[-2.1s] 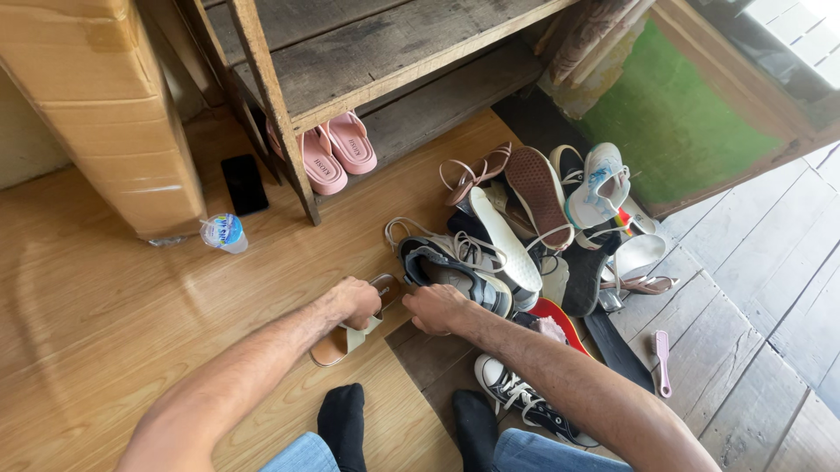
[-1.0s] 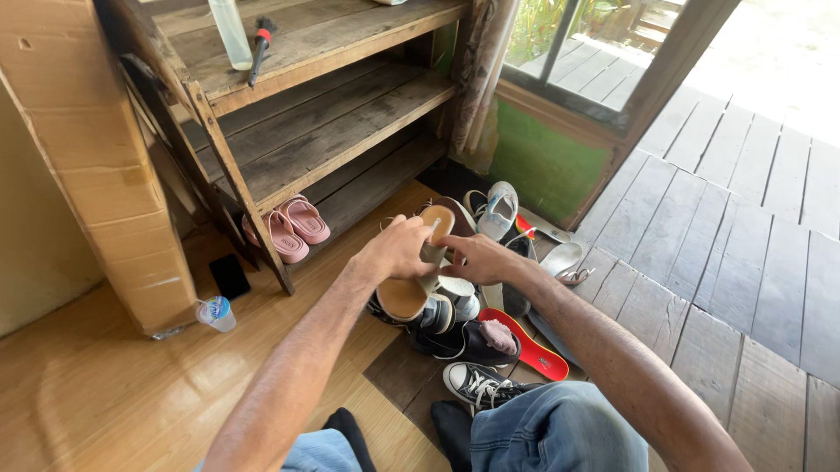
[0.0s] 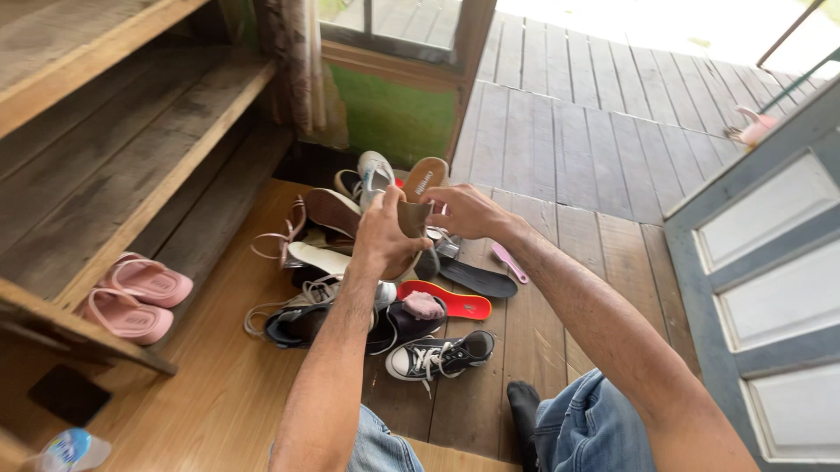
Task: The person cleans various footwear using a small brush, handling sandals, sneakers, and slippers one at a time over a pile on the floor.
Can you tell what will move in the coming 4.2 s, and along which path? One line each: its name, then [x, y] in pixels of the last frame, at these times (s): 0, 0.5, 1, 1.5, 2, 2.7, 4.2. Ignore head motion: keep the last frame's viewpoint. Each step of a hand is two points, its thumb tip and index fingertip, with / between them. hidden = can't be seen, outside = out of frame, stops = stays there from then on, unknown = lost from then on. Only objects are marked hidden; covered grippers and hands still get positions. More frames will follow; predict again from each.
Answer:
tan sandal with beige strap: [411, 216] [448, 216] [469, 228] [474, 237] [476, 234] [487, 184] [505, 242]
small pink brush: [509, 262] [509, 262] [508, 276] [500, 272] [494, 280] [513, 189] [544, 231]
left hand: [431, 246]/[403, 200] [466, 225]/[428, 198] [481, 234]/[454, 211] [480, 239]/[459, 229] [480, 238]/[460, 226] [486, 172]/[470, 169] [499, 280]/[494, 225]
right hand: [429, 223]/[424, 206] [495, 212]/[493, 202] [516, 262]/[515, 259] [512, 278]/[510, 272] [512, 279]/[511, 270] [533, 188]/[525, 195] [562, 236]/[561, 247]

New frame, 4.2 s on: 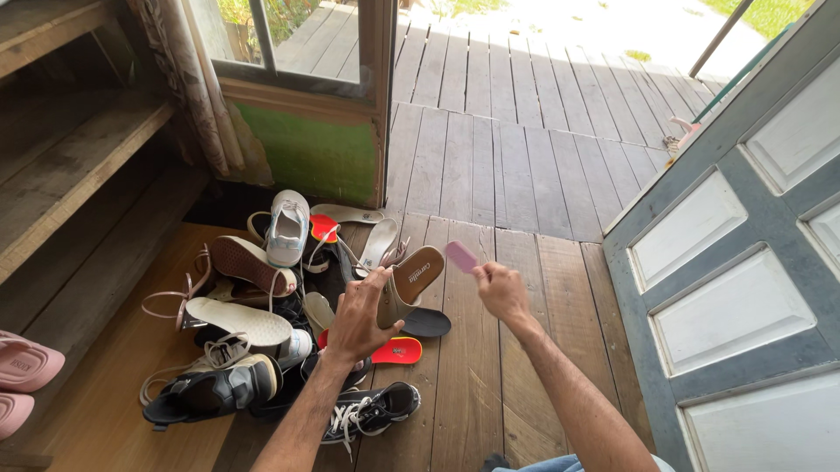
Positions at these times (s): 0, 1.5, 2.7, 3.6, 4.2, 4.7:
tan sandal with beige strap: [402, 286] [390, 290] [385, 285] [385, 300] [386, 295] [385, 288]
small pink brush: [467, 262] [434, 269] [444, 265] [431, 278] [418, 283] [424, 289]
left hand: [400, 327]/[386, 269] [391, 329]/[370, 268] [387, 327]/[366, 268] [386, 314]/[369, 278] [384, 293]/[374, 272] [379, 282]/[375, 273]
right hand: [471, 272]/[474, 282] [449, 274]/[451, 283] [460, 275]/[460, 286] [443, 283]/[443, 297] [429, 291]/[430, 304] [435, 297]/[439, 311]

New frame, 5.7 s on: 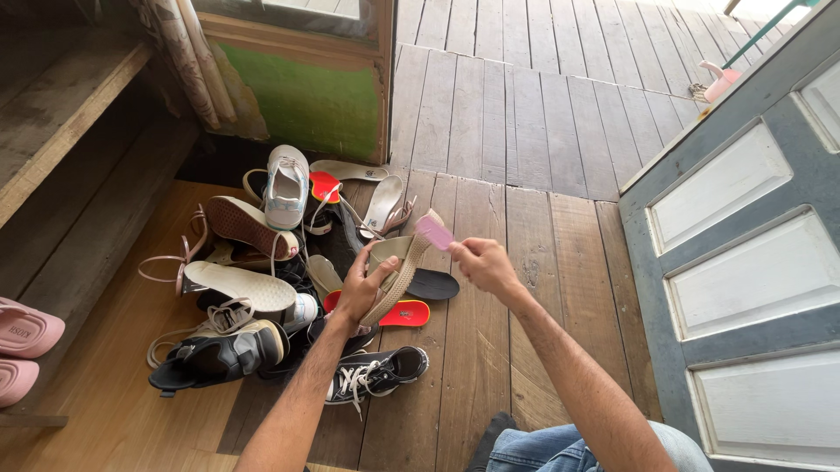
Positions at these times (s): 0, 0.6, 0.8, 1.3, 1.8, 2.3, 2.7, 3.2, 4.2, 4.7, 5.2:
tan sandal with beige strap: [396, 269] [395, 265] [383, 256] [376, 251] [370, 258] [374, 259] [384, 270] [382, 266] [353, 274] [372, 275] [337, 267]
small pink brush: [442, 237] [450, 235] [418, 264] [407, 281] [419, 265] [413, 286] [436, 253] [415, 266] [434, 252] [419, 282] [419, 267]
left hand: [392, 261]/[386, 243] [392, 258]/[383, 241] [379, 252]/[363, 239] [377, 254]/[355, 239] [368, 256]/[348, 244] [375, 259]/[354, 245] [387, 271]/[365, 255] [386, 266]/[356, 258] [367, 263]/[357, 270] [394, 272]/[383, 274] [359, 259]/[348, 263]
right hand: [456, 246]/[456, 260] [463, 244]/[462, 256] [431, 274]/[433, 289] [421, 282]/[428, 292] [427, 271]/[433, 280] [428, 284]/[435, 293] [445, 262]/[450, 273] [401, 301]/[422, 291] [446, 264]/[447, 266] [427, 285]/[426, 284] [437, 278]/[435, 278]

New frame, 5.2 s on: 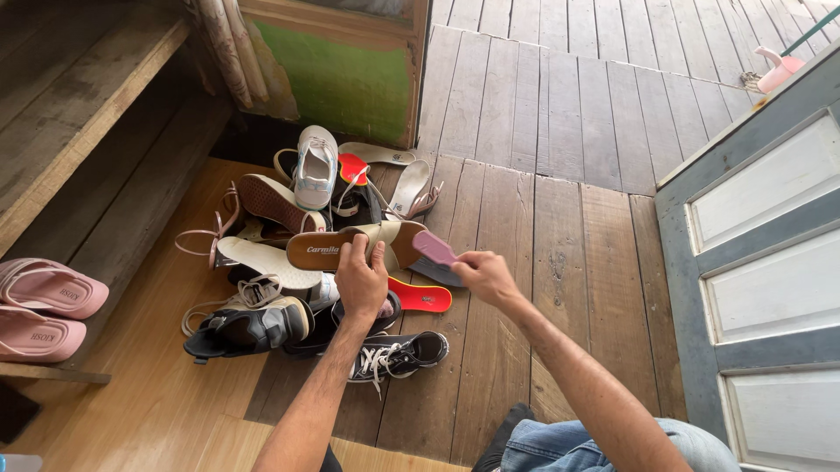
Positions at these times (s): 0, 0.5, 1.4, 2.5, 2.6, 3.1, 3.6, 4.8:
tan sandal with beige strap: [360, 248] [359, 252] [324, 263] [270, 220] [277, 220] [293, 231] [310, 236] [304, 225]
small pink brush: [441, 252] [471, 255] [399, 244] [350, 213] [332, 225] [344, 209] [352, 205] [335, 241]
left hand: [382, 241]/[371, 245] [383, 248]/[373, 254] [338, 248]/[327, 252] [283, 207]/[272, 213] [285, 203]/[276, 209] [287, 215]/[281, 223] [286, 226]/[289, 236] [272, 204]/[308, 211]
right hand: [458, 264]/[456, 264] [479, 267]/[479, 269] [419, 247]/[418, 245] [366, 228]/[361, 235] [347, 239]/[348, 249] [360, 222]/[359, 231] [367, 220]/[364, 226] [354, 245]/[355, 245]

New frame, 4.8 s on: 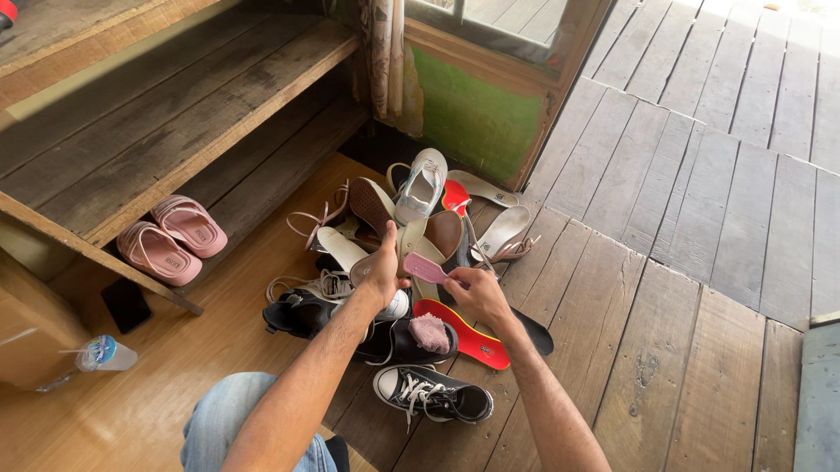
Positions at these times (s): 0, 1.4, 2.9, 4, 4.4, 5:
tan sandal with beige strap: [409, 248] [409, 239] [398, 223] [408, 258] stops
small pink brush: [432, 271] [436, 276] [436, 285] [467, 255] [492, 240] [443, 272]
left hand: [389, 222]/[416, 235] [366, 219]/[387, 223] [390, 217]/[391, 223] [410, 249]/[403, 248] [408, 249]/[402, 246] [422, 259]/[409, 242]
right hand: [449, 281]/[450, 280] [453, 281]/[453, 278] [454, 286]/[454, 284] [489, 263]/[485, 264] [506, 251]/[503, 253] [448, 275]/[454, 273]

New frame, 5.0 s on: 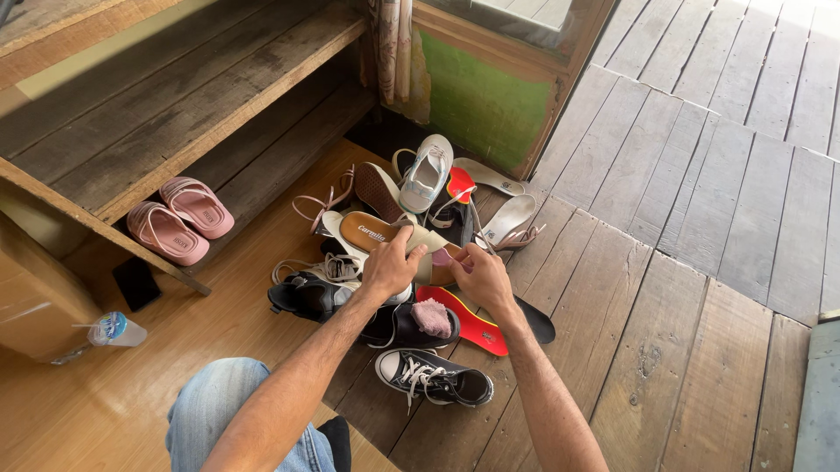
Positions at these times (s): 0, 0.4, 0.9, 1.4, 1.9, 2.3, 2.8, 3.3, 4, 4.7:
tan sandal with beige strap: [406, 246] [380, 236] [391, 234] [391, 234] [384, 234] [427, 268] [436, 290] [453, 264] [443, 268] [424, 266]
small pink brush: [445, 258] [482, 250] [435, 260] [443, 254] [490, 242] [469, 231] [491, 249] [515, 247] [449, 279] [507, 247]
left hand: [425, 245]/[411, 228] [400, 231]/[387, 216] [412, 235]/[399, 218] [410, 233]/[396, 218] [402, 235]/[390, 220] [431, 274]/[427, 260] [454, 325]/[437, 282] [456, 316]/[430, 235] [430, 300]/[424, 236] [401, 293]/[407, 232]
right hand: [450, 261]/[457, 260] [492, 257]/[501, 258] [446, 270]/[452, 273] [457, 260]/[463, 259] [502, 250]/[508, 251] [467, 245]/[470, 250] [461, 266]/[474, 278] [476, 261]/[481, 267] [456, 277]/[465, 279] [521, 253]/[532, 267]

